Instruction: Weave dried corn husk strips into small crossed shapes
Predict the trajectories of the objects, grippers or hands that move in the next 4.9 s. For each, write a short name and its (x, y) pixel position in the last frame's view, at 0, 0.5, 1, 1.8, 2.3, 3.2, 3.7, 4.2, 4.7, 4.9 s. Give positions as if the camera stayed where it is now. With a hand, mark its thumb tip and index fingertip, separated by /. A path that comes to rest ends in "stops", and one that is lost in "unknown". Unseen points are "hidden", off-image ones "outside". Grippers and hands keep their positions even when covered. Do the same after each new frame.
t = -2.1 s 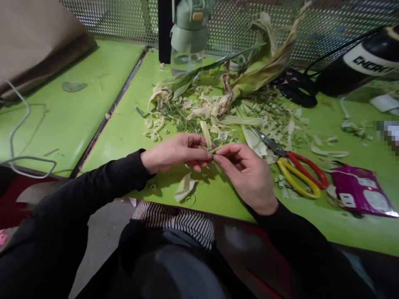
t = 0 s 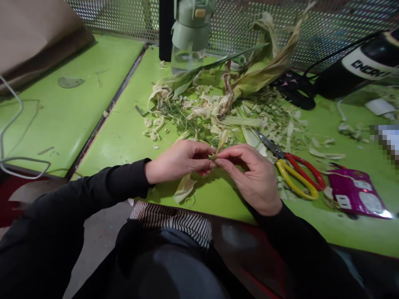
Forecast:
small woven corn husk piece: (216, 154) (223, 156) (221, 151) (222, 156) (223, 154) (219, 153) (221, 159) (223, 164) (216, 176) (219, 169)
left hand: (218, 165)/(216, 165) (222, 154)/(219, 168) (225, 158)/(224, 162) (225, 169)/(214, 158) (231, 165)/(216, 154) (228, 163)/(215, 152) (222, 173)/(218, 167) (231, 167)/(217, 175) (227, 175)/(219, 179) (229, 175)/(218, 178)
right hand: (216, 159)/(217, 158) (227, 152)/(224, 143) (220, 159)/(222, 151) (228, 157)/(233, 153) (225, 158)/(233, 151) (228, 164)/(218, 160) (216, 163)/(228, 148) (230, 155)/(219, 151) (219, 175)/(216, 175) (219, 168)/(214, 157)

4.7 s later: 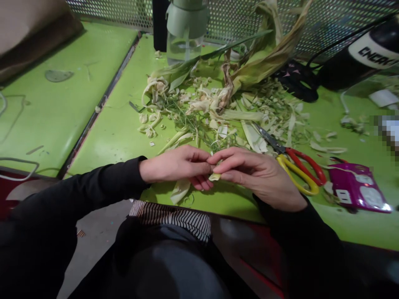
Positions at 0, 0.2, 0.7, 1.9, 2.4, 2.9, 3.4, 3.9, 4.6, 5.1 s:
small woven corn husk piece: (214, 173) (218, 166) (224, 162) (222, 162) (220, 161) (219, 158) (218, 159) (217, 167) (216, 170) (220, 171)
left hand: (227, 172)/(218, 176) (229, 172)/(216, 176) (223, 167)/(216, 175) (220, 161)/(215, 171) (220, 160)/(214, 171) (215, 164)/(206, 173) (208, 161)/(209, 165) (214, 166)/(213, 171) (216, 171)/(213, 177) (223, 170)/(216, 176)
right hand: (218, 173)/(215, 173) (218, 165)/(212, 153) (223, 154)/(229, 144) (227, 154)/(229, 154) (224, 149)/(228, 146) (223, 149)/(224, 138) (227, 155)/(225, 151) (223, 165)/(216, 166) (221, 170)/(216, 169) (226, 169)/(227, 169)

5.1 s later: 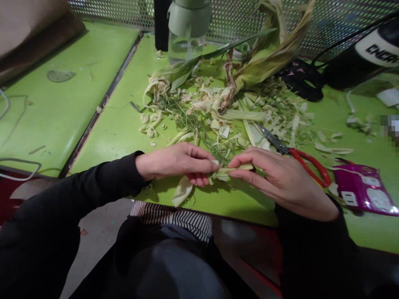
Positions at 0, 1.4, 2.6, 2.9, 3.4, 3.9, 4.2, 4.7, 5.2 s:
small woven corn husk piece: (223, 172) (222, 169) (223, 164) (223, 167) (220, 158) (216, 161) (217, 161) (219, 162) (222, 164)
left hand: (225, 171)/(218, 177) (218, 167)/(210, 177) (219, 166)/(215, 172) (222, 173)/(218, 176) (222, 165)/(217, 172) (220, 162)/(218, 168) (219, 158)/(219, 167) (218, 171)/(223, 169) (221, 169)/(227, 166)
right hand: (228, 170)/(230, 170) (236, 166)/(230, 165) (227, 166)/(225, 159) (225, 165)/(224, 157) (221, 158)/(212, 139) (221, 164)/(213, 158) (221, 161)/(215, 154) (225, 160)/(219, 155) (228, 167)/(225, 168)

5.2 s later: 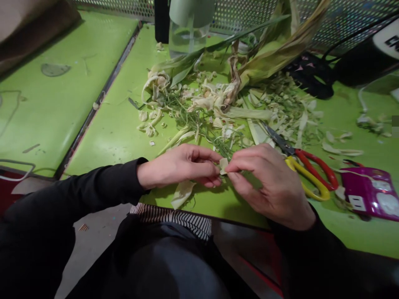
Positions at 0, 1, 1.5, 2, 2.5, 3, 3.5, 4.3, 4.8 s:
small woven corn husk piece: (223, 166) (221, 163) (227, 159) (225, 160) (225, 159) (223, 161) (227, 160) (228, 158) (224, 158)
left hand: (222, 171)/(229, 168) (219, 166)/(221, 162) (224, 162)/(227, 157) (225, 162)/(226, 157) (227, 161)/(225, 155) (227, 165)/(226, 158) (226, 166)/(224, 158) (228, 167)/(225, 155) (222, 169)/(224, 155)
right hand: (230, 169)/(227, 170) (226, 164)/(220, 168) (234, 159)/(230, 158) (231, 163)/(226, 165) (231, 160)/(233, 157) (229, 162)/(225, 164) (236, 163)/(232, 163) (236, 161)/(229, 159) (235, 163)/(228, 163)

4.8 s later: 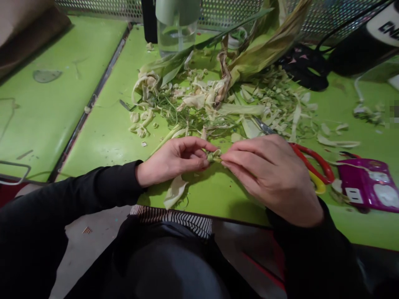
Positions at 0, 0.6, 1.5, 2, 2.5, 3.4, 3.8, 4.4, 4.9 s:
left hand: (212, 166)/(215, 152) (211, 169)/(214, 155) (215, 163)/(217, 157) (217, 168)/(214, 162) (218, 161)/(208, 148) (219, 158)/(202, 152) (217, 160)/(207, 156) (210, 150)/(204, 144) (214, 158)/(206, 149)
right hand: (226, 160)/(219, 159) (221, 162)/(218, 162) (221, 159)/(217, 163) (217, 161)/(215, 165) (224, 153)/(223, 153) (218, 153)/(216, 152) (218, 156)/(208, 157) (215, 160)/(205, 150) (216, 160)/(207, 156)

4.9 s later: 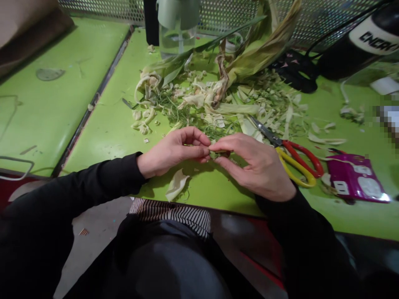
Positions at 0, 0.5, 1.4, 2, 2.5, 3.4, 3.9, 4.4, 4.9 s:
small woven corn husk piece: (213, 152) (213, 152) (216, 145) (214, 143) (212, 145) (211, 144) (208, 142) (219, 145) (211, 149)
left hand: (214, 153)/(207, 145) (218, 160)/(205, 147) (211, 150)/(209, 142) (208, 147)/(209, 141) (210, 145)/(205, 145) (215, 142)/(211, 137) (214, 140)/(207, 138) (219, 157)/(223, 136) (220, 165)/(220, 144)
right hand: (216, 155)/(208, 151) (218, 158)/(211, 147) (226, 145)/(226, 141) (225, 147)/(221, 147) (216, 152)/(216, 149) (216, 149)/(215, 148) (217, 150)/(213, 152) (225, 152)/(228, 153) (219, 157)/(222, 159)

